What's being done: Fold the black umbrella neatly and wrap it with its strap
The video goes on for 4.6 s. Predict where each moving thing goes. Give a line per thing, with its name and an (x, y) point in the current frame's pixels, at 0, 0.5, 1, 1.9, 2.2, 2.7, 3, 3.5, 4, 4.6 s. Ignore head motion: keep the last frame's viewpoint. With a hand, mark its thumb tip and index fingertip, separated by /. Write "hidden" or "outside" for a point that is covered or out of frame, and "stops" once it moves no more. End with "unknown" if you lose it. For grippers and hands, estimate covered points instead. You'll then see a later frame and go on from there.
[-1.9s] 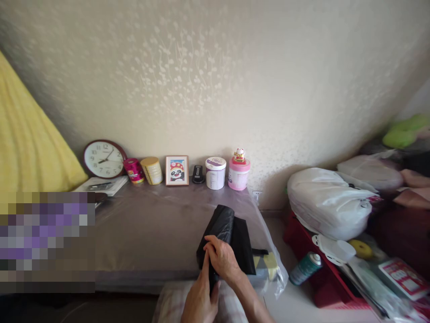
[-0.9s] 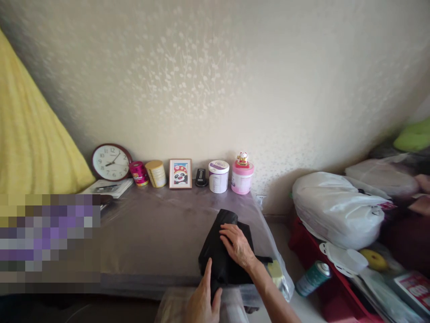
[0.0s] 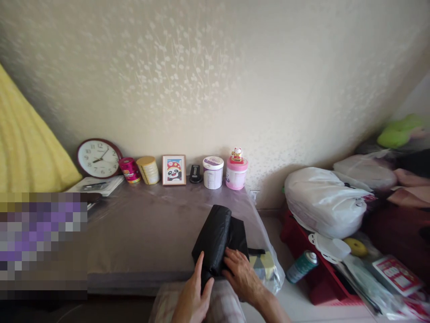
right hand: (227, 270)/(220, 264) (248, 243)/(247, 237) (239, 245)/(240, 235) (213, 238)/(214, 227) (212, 238)/(207, 232) (215, 252)/(206, 237) (219, 248)/(209, 243) (224, 223)/(221, 214) (244, 224)/(241, 218) (235, 234)/(238, 227)

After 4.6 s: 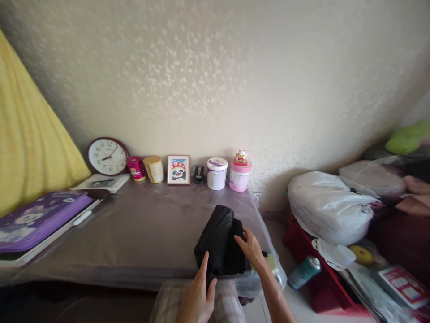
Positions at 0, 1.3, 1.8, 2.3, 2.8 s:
right hand: (237, 235)/(240, 229) (217, 248)/(212, 235) (228, 237)/(221, 231) (228, 230)/(218, 222) (242, 232)/(239, 228)

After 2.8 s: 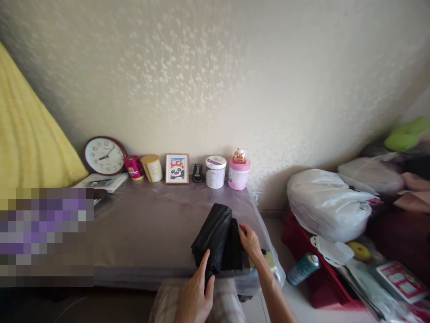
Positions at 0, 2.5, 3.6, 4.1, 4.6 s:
left hand: (208, 274)/(208, 251) (208, 273)/(199, 256) (211, 272)/(201, 258) (199, 271)/(196, 255) (216, 252)/(223, 245)

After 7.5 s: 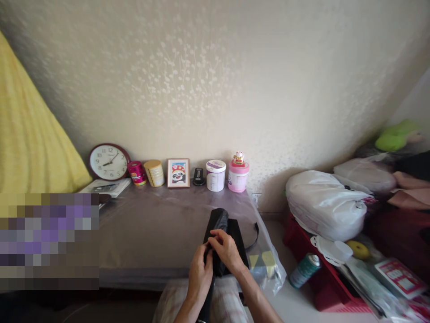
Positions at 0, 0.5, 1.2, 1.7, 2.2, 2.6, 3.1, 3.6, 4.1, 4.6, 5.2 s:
right hand: (212, 238)/(210, 233) (223, 223)/(218, 219) (215, 226)/(210, 223) (223, 214)/(220, 209) (242, 236)/(240, 232) (239, 243)/(238, 238) (238, 244)/(237, 238) (226, 243)/(225, 235) (219, 242)/(218, 234) (218, 241)/(214, 236) (223, 243)/(217, 240)

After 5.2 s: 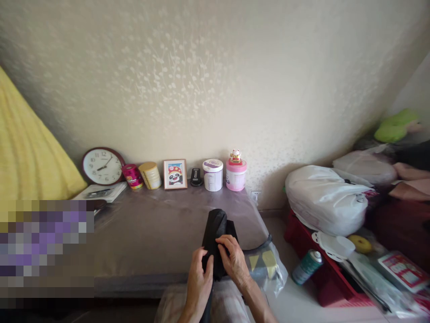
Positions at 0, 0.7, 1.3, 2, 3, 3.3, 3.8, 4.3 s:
left hand: (209, 256)/(209, 252) (207, 255)/(205, 248) (201, 258)/(205, 247) (209, 263)/(203, 249) stops
right hand: (221, 245)/(215, 242) (222, 234)/(218, 226) (215, 244)/(215, 233) (218, 245)/(210, 235) (229, 245)/(229, 234) (221, 243)/(220, 233) (213, 243)/(211, 234) (210, 241)/(210, 234)

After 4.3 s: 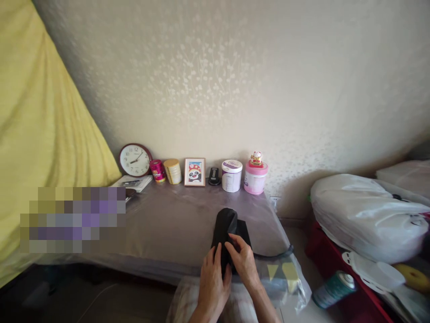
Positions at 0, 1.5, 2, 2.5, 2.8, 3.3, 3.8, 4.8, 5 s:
right hand: (228, 242)/(227, 235) (216, 246)/(215, 236) (219, 252)/(213, 240) (218, 254)/(212, 243) (231, 244)/(225, 240) (231, 224)/(229, 214) (251, 230)/(248, 223) (244, 244)/(244, 237) (240, 240)/(240, 234)

